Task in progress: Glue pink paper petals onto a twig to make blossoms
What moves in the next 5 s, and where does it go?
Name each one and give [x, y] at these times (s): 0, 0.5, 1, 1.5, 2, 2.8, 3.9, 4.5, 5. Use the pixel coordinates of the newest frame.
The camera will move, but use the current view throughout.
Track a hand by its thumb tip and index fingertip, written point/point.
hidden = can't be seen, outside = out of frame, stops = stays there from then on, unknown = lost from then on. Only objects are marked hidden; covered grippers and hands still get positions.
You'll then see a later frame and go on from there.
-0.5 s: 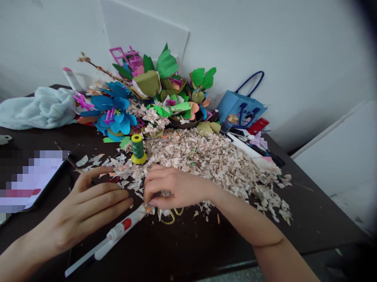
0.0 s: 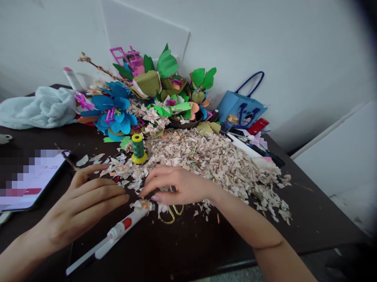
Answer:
twig with pale pink blossoms: [133, 190] [132, 190] [131, 191] [130, 192] [128, 188] [102, 180] [100, 170] [95, 170] [95, 170]
right hand: [154, 196]/[144, 199] [155, 192]/[144, 198] [154, 194]/[144, 202] [152, 195]/[142, 205] [159, 176]/[145, 178] [192, 171]/[185, 173] [191, 174]/[184, 176] [189, 177]/[183, 178] [184, 184]/[178, 186]

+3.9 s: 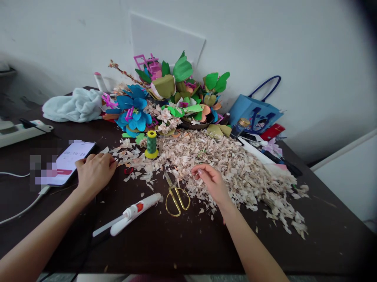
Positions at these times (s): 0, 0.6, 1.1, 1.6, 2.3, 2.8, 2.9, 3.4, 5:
white hot glue gun: [137, 210] [137, 210] [137, 210] [129, 205] [133, 197] stops
gold-handled scissors: [175, 194] [175, 194] [175, 194] [175, 194] [175, 194] [175, 194] [175, 194] [174, 187] [177, 177]
right hand: [199, 170]/[193, 172] [197, 173]/[191, 173] [192, 179]/[186, 181] [181, 192]/[180, 196] [161, 199]/[161, 200] [201, 173]/[198, 172] [187, 187]/[186, 184] [182, 197]/[178, 189] [175, 187]/[183, 195]

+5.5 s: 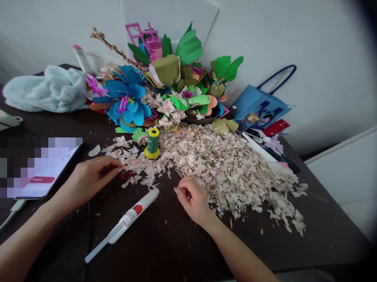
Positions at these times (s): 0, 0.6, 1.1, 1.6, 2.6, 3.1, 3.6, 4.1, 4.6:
small pink paper petal piece: hidden hidden hidden [135, 163] [144, 168] [144, 175] [148, 174] [149, 176] [171, 173]
left hand: [123, 171]/[123, 169] [136, 172]/[140, 174] [136, 170]/[139, 170] [133, 166]/[135, 165] [144, 170]/[141, 170] [144, 177]/[145, 173] [143, 173]/[145, 175] [147, 182]/[143, 184] [137, 185]/[139, 184]
right hand: [179, 188]/[180, 193] [178, 194]/[178, 198] [178, 194]/[179, 198] [170, 175]/[172, 181] [160, 168]/[161, 171] [150, 180]/[144, 182] [151, 179]/[150, 180] [149, 180]/[152, 181] [171, 171]/[172, 174]

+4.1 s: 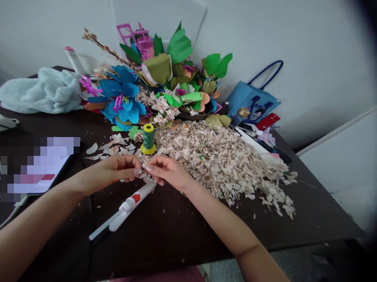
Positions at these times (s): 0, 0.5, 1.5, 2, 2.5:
small pink paper petal piece: [145, 168] [165, 164] [163, 162] [165, 161] [152, 159]
left hand: [143, 172]/[140, 175] [135, 178]/[136, 178] [145, 178]/[151, 181] [148, 176]/[148, 181] [147, 165]/[147, 161]
right hand: [145, 170]/[148, 172] [165, 162]/[167, 166] [164, 161]/[166, 164] [165, 159]/[167, 163] [153, 161]/[155, 163]

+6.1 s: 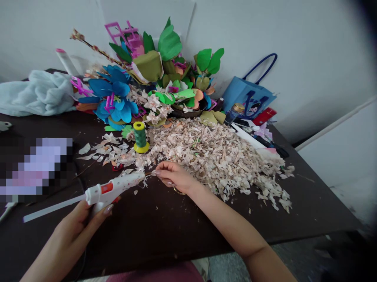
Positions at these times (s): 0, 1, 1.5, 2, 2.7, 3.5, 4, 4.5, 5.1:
twig with pale pink blossoms: [94, 161] [94, 161] [94, 161] [94, 161] [78, 148] [84, 149] [83, 149] [81, 149] [86, 150]
small pink paper petal piece: [153, 173] [157, 167] [164, 160] [162, 160] [132, 153] [118, 143] [102, 142] [100, 145] [100, 148]
right hand: [155, 174]/[158, 174] [160, 169]/[163, 169] [166, 162]/[168, 162] [164, 163]/[166, 163] [135, 156]/[140, 157] [118, 144]/[127, 147] [102, 144]/[112, 146] [97, 144]/[108, 148] [98, 149]/[103, 149]

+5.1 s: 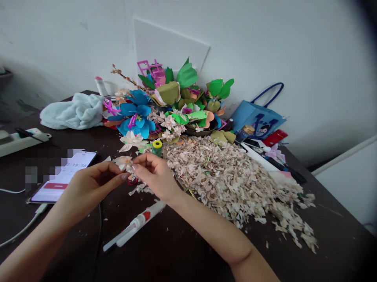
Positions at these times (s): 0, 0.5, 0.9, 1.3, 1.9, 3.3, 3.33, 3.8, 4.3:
twig with pale pink blossoms: [125, 170] [125, 170] [126, 170] [127, 172] [129, 173] [132, 174] [132, 174] [133, 176] [132, 177]
small pink paper petal piece: [131, 166] [135, 164] [132, 169] [133, 169] [136, 169] [140, 169] [140, 169] [140, 170] [144, 173]
left hand: [128, 176]/[125, 176] [127, 177]/[123, 177] [128, 177]/[126, 178] [129, 178]/[126, 179] [130, 180]/[125, 180] [132, 181]/[127, 182] [132, 181]/[128, 182] [133, 184]/[126, 185] [130, 184]/[127, 186]
right hand: [131, 168]/[133, 167] [136, 164]/[136, 169] [131, 173]/[135, 172] [134, 173]/[135, 171] [139, 168]/[139, 168] [143, 165]/[143, 169] [143, 165]/[144, 169] [145, 165]/[143, 170] [150, 169]/[148, 174]

